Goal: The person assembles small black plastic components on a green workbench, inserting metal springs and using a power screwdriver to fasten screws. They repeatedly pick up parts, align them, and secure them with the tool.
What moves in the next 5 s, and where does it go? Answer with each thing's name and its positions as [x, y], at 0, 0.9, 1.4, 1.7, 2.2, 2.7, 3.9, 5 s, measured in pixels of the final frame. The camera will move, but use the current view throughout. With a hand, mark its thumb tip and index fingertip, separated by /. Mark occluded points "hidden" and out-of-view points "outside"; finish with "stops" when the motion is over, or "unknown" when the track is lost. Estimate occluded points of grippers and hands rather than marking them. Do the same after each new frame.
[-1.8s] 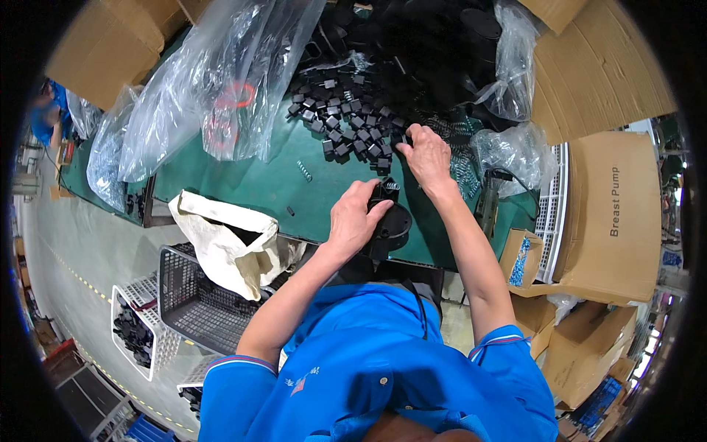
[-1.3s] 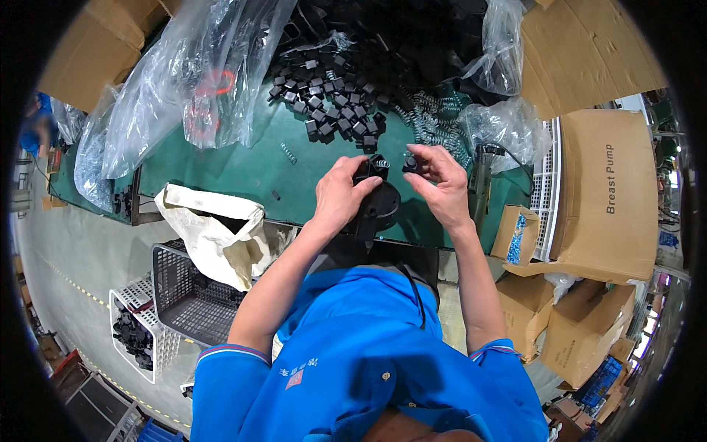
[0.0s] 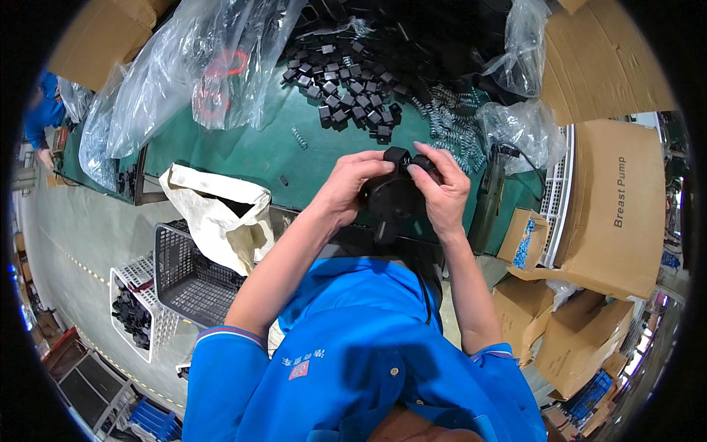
green electric screwdriver: [490, 197] [490, 197] [490, 197] [490, 197] [490, 197] [494, 204] [531, 188] [519, 206]
round black plastic housing: [393, 197] [405, 222] [406, 221] [390, 212] [396, 211] [367, 195] [358, 193] [357, 194]
small black plastic cap: [422, 166] [431, 198] [425, 199] [409, 196] [411, 199] [412, 198] [418, 200] [417, 202]
small blue-tipped screw: hidden hidden [474, 272] [474, 272] [474, 272] [466, 280] [446, 197] hidden
left hand: [392, 173]/[399, 158] [406, 207]/[411, 184] [414, 210]/[432, 180] [401, 207]/[413, 178] [398, 211]/[403, 188] [399, 208]/[405, 187] [405, 205]/[406, 194] [404, 205]/[406, 193]
right hand: [410, 172]/[419, 143] [429, 211]/[434, 189] [428, 208]/[430, 191] [417, 206]/[419, 191] [418, 209]/[419, 191] [466, 212]/[500, 195] [488, 179]/[515, 147] [461, 193]/[495, 161]

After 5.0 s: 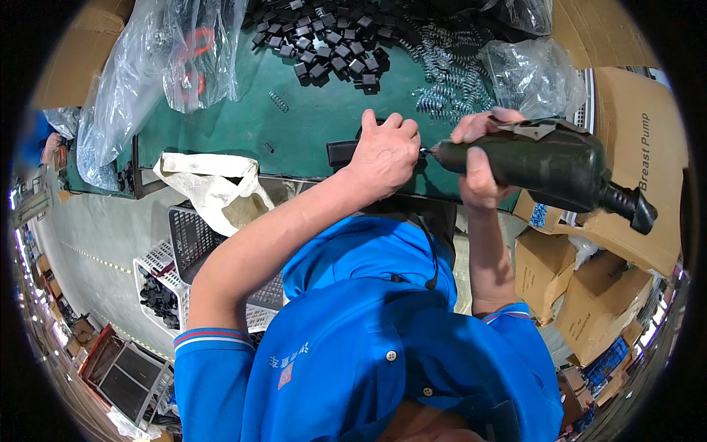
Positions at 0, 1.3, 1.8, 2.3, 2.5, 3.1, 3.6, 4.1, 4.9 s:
green electric screwdriver: [530, 164] [500, 152] stops
round black plastic housing: [353, 150] [378, 215] [362, 217] hidden hidden hidden hidden hidden hidden
round black plastic housing: hidden hidden hidden hidden hidden [330, 64] [388, 171] [388, 171] [395, 170]
small black plastic cap: [421, 154] [378, 189] [367, 199] hidden hidden hidden hidden hidden hidden
metal coil spring: [278, 102] [278, 102] [278, 102] [278, 102] [278, 102] hidden hidden [368, 110] [381, 125]
left hand: [406, 159]/[407, 145] [381, 201]/[380, 169] [373, 216]/[369, 191] [276, 105]/[268, 82] outside [310, 76]/[318, 57] [332, 88]/[309, 78] [375, 116]/[373, 102] [387, 131]/[384, 120]
right hand: [461, 145]/[500, 105] [382, 186]/[398, 199] [409, 183]/[412, 195] [537, 185]/[544, 189] [536, 186]/[541, 193] [515, 230]/[515, 228] [464, 236]/[464, 227] [461, 237]/[461, 228] [491, 225]/[506, 213]

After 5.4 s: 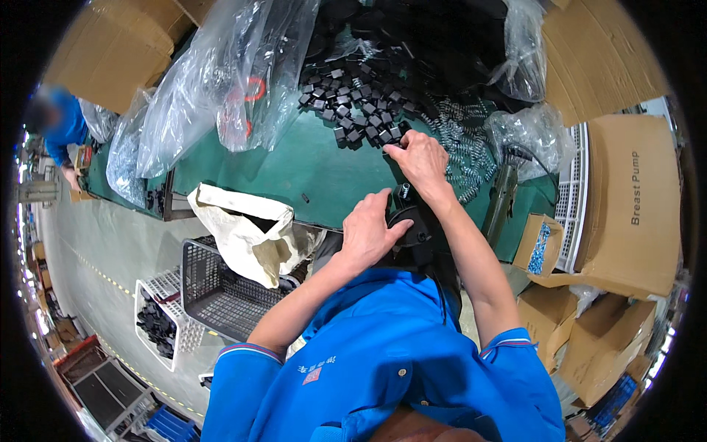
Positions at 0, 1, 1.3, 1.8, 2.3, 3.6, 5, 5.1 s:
green electric screwdriver: [500, 201] [500, 201] [500, 201] [500, 201] [500, 201] [500, 201] [543, 214] [553, 215]
round black plastic housing: [411, 224] [412, 227] [410, 226] [417, 235] [419, 237] [404, 224] [395, 216] [386, 208]
small black plastic cap: [400, 145] [419, 181] [421, 190] [430, 205] [447, 219] [429, 212] [433, 218] [434, 218]
left hand: [406, 224]/[385, 189] [407, 222]/[395, 192] [410, 220]/[394, 190] [410, 219]/[418, 209] [430, 222]/[434, 206] [427, 223]/[432, 197] [422, 228]/[418, 214] [421, 229]/[417, 215]
right hand: [388, 149]/[406, 149] [420, 186]/[424, 176] [417, 192]/[423, 182] [428, 215]/[433, 205] [438, 227]/[446, 216] [439, 221]/[439, 207] [522, 218]/[526, 203] [531, 218]/[537, 201]

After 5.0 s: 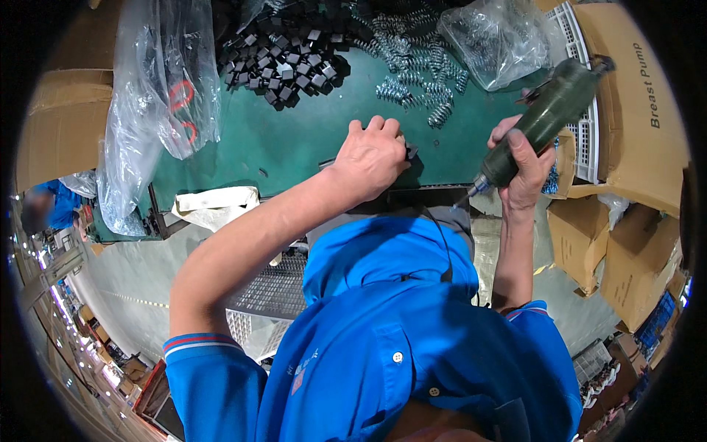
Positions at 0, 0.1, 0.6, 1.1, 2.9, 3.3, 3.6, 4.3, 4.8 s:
green electric screwdriver: [538, 124] [550, 124] [528, 103] [524, 101] [490, 115] stops
round black plastic housing: [365, 160] [353, 155] [351, 155] [353, 157] hidden hidden hidden hidden hidden
round black plastic housing: hidden hidden hidden hidden hidden outside [301, 5] [381, 152] [381, 152]
small blue-tipped screw: [455, 206] [452, 197] [415, 147] hidden hidden hidden hidden hidden hidden
left hand: [400, 166]/[391, 151] [399, 167]/[390, 152] [404, 166]/[408, 132] [407, 162]/[403, 141] [283, 229]/[276, 211] outside [271, 21]/[275, 16] [405, 69]/[409, 64] [408, 97]/[407, 90]
right hand: [510, 133]/[513, 112] [519, 132]/[524, 108] [457, 116]/[494, 56] [449, 117]/[484, 57] [544, 138]/[553, 128] [544, 162]/[548, 164] [546, 157]/[550, 162] [485, 209]/[486, 202] [481, 209]/[481, 202]

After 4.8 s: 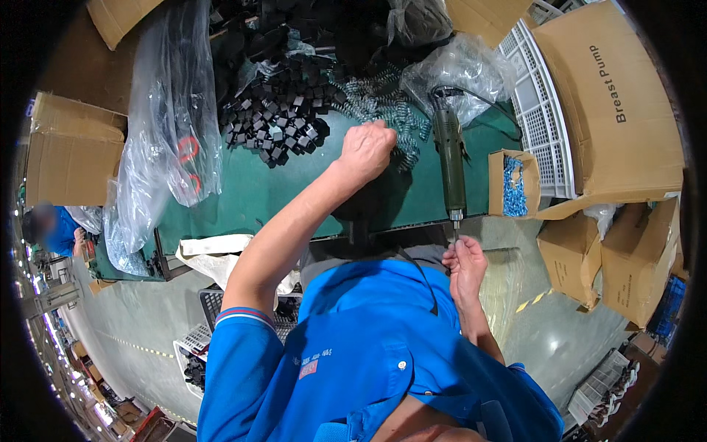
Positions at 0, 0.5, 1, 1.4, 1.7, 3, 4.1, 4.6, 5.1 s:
round black plastic housing: [360, 201] [360, 201] [365, 208] [365, 211] [365, 211] [367, 208] [369, 219] [368, 214] [363, 213]
small black plastic cap: hidden hidden hidden [342, 131] [349, 176] [377, 159] [377, 187] [380, 188] [386, 193]
metal coil spring: [387, 125] [357, 154] [356, 173] [356, 174] hidden [361, 173] hidden hidden hidden
left hand: [382, 150]/[381, 143] [358, 164]/[354, 155] [359, 178]/[351, 169] [341, 166]/[327, 151] [335, 175]/[350, 163] [369, 199]/[346, 173] [358, 203]/[372, 194] [373, 201]/[373, 175] [379, 208]/[379, 186]
right hand: [458, 242]/[458, 236] [458, 239]/[458, 233] [357, 131]/[354, 115] [343, 140]/[334, 126] [355, 185]/[349, 162] [374, 166]/[378, 154] [380, 197]/[380, 179] [392, 195]/[389, 182] [398, 203]/[394, 188]

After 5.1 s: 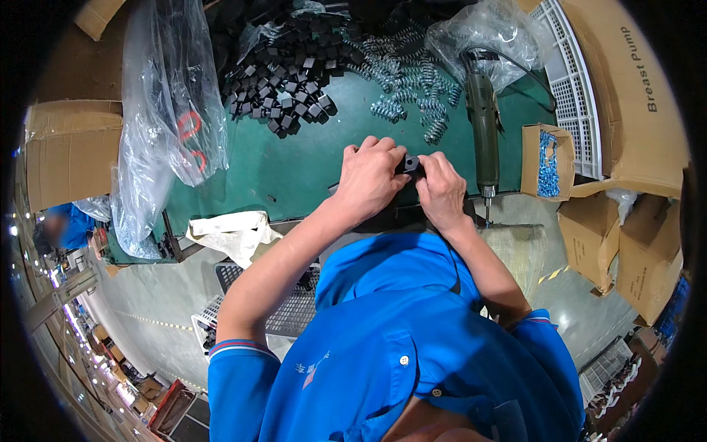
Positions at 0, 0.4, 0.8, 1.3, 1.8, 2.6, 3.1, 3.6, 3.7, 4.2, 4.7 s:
green electric screwdriver: [483, 130] [483, 130] [526, 114] [509, 101] [508, 104] [493, 122] [491, 115] [480, 130] stops
round black plastic housing: [384, 186] [363, 178] [356, 176] [355, 174] [355, 175] [356, 175] [372, 191] hidden hidden hidden hidden
round black plastic housing: hidden hidden hidden hidden hidden hidden hidden hidden hidden outside [383, 172]
small black plastic cap: [410, 164] [409, 163] [414, 164] [417, 163] [421, 163] [405, 172] [394, 179] hidden hidden hidden hidden
small blue-tipped screw: [487, 222] [479, 219] [469, 216] [411, 165] [410, 163] hidden hidden hidden hidden hidden hidden
left hand: [403, 181]/[402, 156] [398, 177]/[402, 152] [403, 177]/[406, 151] [405, 171]/[406, 163] [410, 173]/[406, 158] [409, 170]/[407, 159] [388, 193]/[382, 173] [316, 135]/[310, 107] [349, 52]/[345, 31] [380, 5]/outside [359, 152]/[371, 129]
right hand: [423, 175]/[419, 159] [469, 144]/[504, 114] [496, 135]/[504, 112] [452, 115]/[459, 81] [446, 113]/[451, 104] [424, 145]/[444, 76] [481, 138]/[505, 109] [545, 163]/[548, 159] [544, 163]/[547, 158] [542, 162]/[549, 164] [541, 163]/[545, 159]

